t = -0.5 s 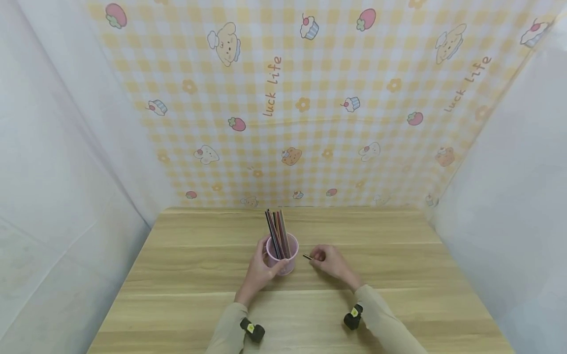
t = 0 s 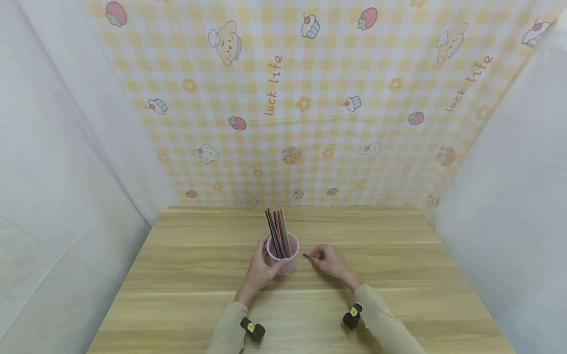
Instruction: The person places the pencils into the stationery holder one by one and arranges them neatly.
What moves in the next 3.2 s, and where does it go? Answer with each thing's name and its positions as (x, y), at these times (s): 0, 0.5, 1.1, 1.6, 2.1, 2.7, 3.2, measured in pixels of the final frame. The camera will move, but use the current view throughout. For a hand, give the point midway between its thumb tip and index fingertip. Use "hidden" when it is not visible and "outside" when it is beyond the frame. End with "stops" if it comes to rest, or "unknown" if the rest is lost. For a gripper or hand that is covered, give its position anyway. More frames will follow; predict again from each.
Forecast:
dark pencil: (325, 266) (326, 261) (330, 252) (325, 239) (311, 222) (304, 209) (288, 221)
right hand: (308, 261) (308, 253) (312, 236) (312, 221) (308, 204) (305, 190) (285, 203)

